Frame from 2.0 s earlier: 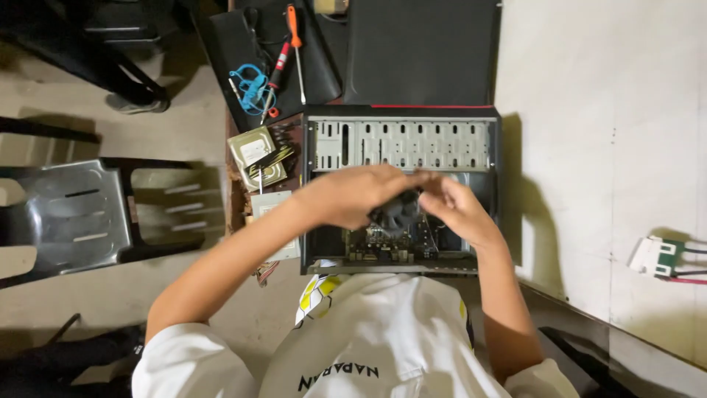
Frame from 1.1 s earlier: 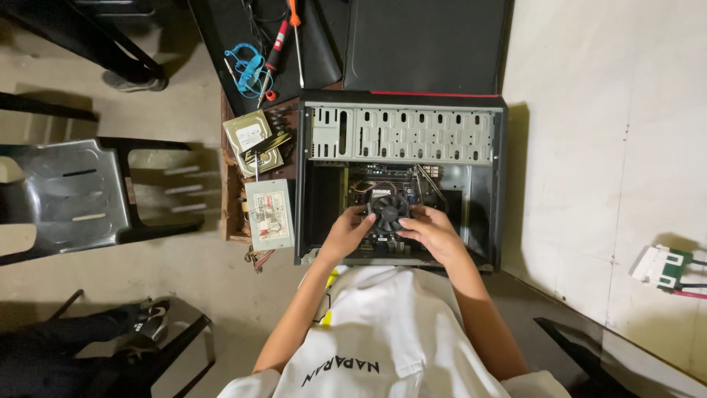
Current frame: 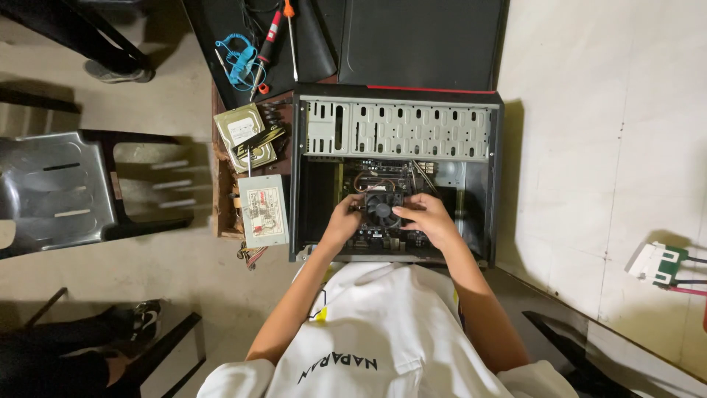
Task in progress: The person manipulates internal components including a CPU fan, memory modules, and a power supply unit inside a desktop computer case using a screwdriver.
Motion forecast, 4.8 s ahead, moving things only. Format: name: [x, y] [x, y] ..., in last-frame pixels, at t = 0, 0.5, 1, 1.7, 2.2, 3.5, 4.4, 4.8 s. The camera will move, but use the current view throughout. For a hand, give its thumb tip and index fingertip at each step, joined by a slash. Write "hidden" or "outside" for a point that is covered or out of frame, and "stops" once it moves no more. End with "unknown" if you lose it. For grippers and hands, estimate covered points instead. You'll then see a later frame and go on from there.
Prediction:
black CPU cooler fan: [382, 209] [384, 199] [385, 196] [385, 191] [383, 192] stops
left hand: [360, 215]/[368, 199] [372, 196]/[364, 187] [369, 193]/[365, 184] [351, 202]/[349, 190] [355, 197]/[357, 185] [354, 189]/[359, 183] [358, 193]/[358, 187] [357, 195]/[355, 180]
right hand: [394, 210]/[403, 203] [392, 196]/[399, 192] [392, 191]/[406, 188] [394, 188]/[402, 188] [391, 192]/[403, 187] [390, 189]/[397, 187] [392, 192]/[399, 185] [400, 181]/[406, 183]

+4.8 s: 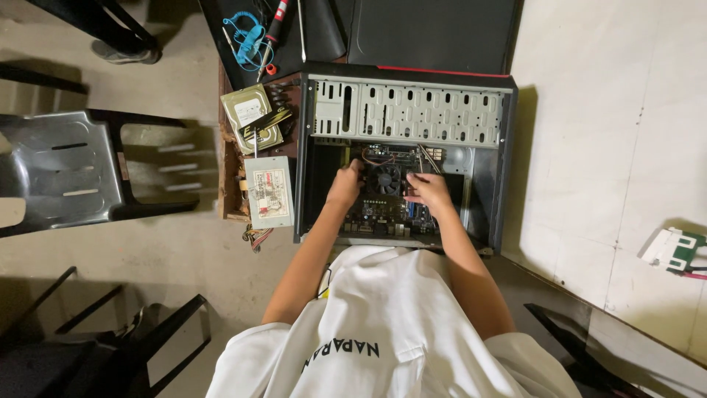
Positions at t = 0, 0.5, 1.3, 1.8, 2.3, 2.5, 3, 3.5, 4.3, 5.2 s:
left hand: [362, 185]/[360, 169] [362, 183]/[362, 178] [362, 181]/[363, 177] [365, 181]/[366, 178] [366, 184]/[365, 178] [368, 185]/[365, 179] [366, 184]/[366, 179] [379, 204]/[375, 165] stops
right hand: [406, 172]/[412, 174] [401, 178]/[409, 178] [401, 174]/[405, 173] [405, 177]/[406, 175] [403, 188]/[408, 177] [405, 190]/[410, 175] stops

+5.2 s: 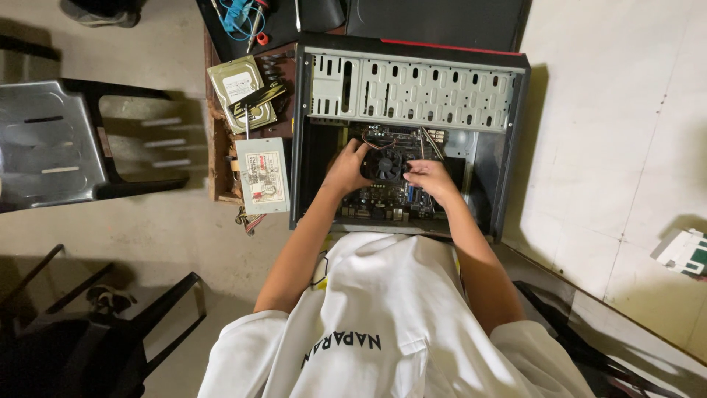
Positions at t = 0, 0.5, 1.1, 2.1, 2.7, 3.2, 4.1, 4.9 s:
left hand: [372, 185]/[373, 148] [374, 185]/[373, 147] [359, 169]/[361, 162] [362, 171]/[359, 165] [363, 166]/[358, 161] [355, 169]/[355, 161] [355, 167]/[355, 162] [355, 169]/[359, 165]

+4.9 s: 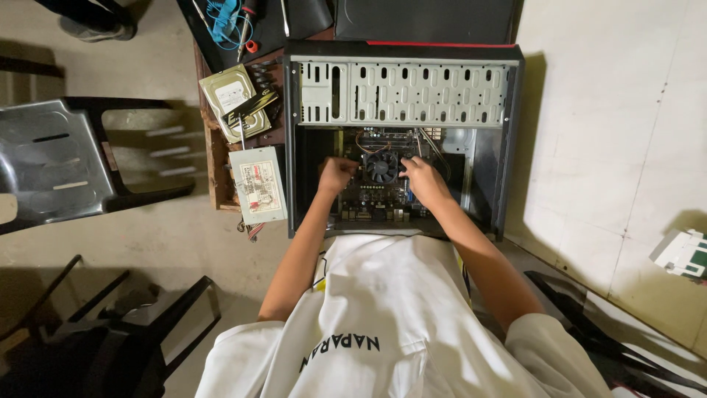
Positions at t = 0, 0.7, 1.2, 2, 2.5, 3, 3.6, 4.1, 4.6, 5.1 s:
left hand: [355, 169]/[359, 165] [354, 166]/[359, 162] [354, 165]/[359, 162] [354, 161]/[359, 157] [361, 160]/[358, 156] [346, 149]/[347, 139] [352, 144]/[351, 140] [359, 172]/[368, 159] [360, 173]/[370, 160] [360, 179]/[371, 165]
right hand: [406, 176]/[400, 164] [407, 167]/[407, 170] [401, 160]/[401, 160] [398, 154]/[404, 159] [397, 155]/[405, 161] [398, 155]/[402, 154] [389, 137]/[384, 141] [364, 148]/[352, 136] [356, 145]/[353, 142] [357, 149]/[355, 146]

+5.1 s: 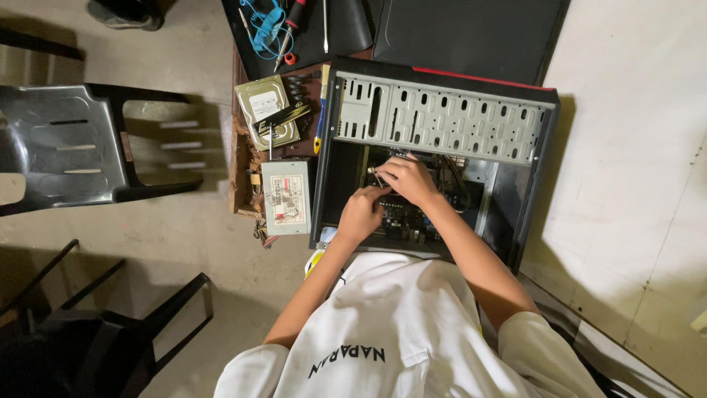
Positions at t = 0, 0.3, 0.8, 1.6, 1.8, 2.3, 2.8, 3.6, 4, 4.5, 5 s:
left hand: [379, 203]/[391, 191] [379, 206]/[392, 197] [386, 209]/[387, 202] [383, 208]/[384, 197] [367, 218]/[366, 199] [369, 217]/[371, 213] stops
right hand: [379, 173]/[378, 170] [377, 177]/[377, 176] [384, 191]/[381, 183] [374, 177]/[378, 179] [383, 166]/[382, 168] [380, 169]/[376, 167] stops

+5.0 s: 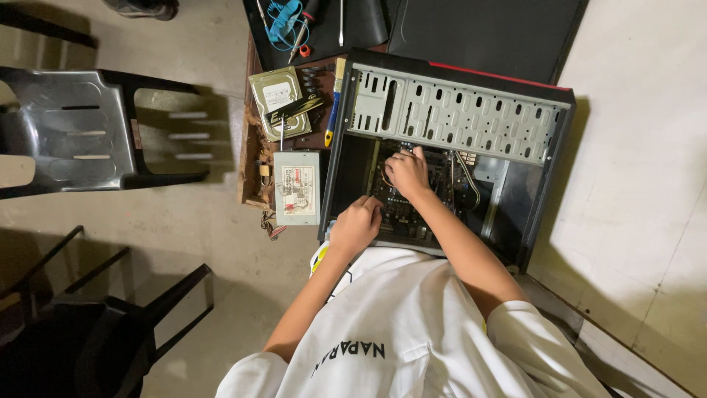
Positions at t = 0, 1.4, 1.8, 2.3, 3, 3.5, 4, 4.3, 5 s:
left hand: [376, 210]/[379, 208] [355, 218]/[361, 203] [275, 187]/[274, 177] [291, 136]/[290, 124] [319, 130]/[318, 124] [322, 136]/[329, 117] [321, 132]/[320, 119] [314, 102]/[311, 98] [447, 219]/[446, 214]
right hand: [386, 165]/[387, 165] [498, 209]/[490, 200] [484, 229]/[477, 224] [486, 243]/[479, 238] [489, 239]/[484, 232] [487, 239]/[481, 232] [485, 238]/[480, 232] [479, 235]/[477, 233] [515, 236]/[506, 229]

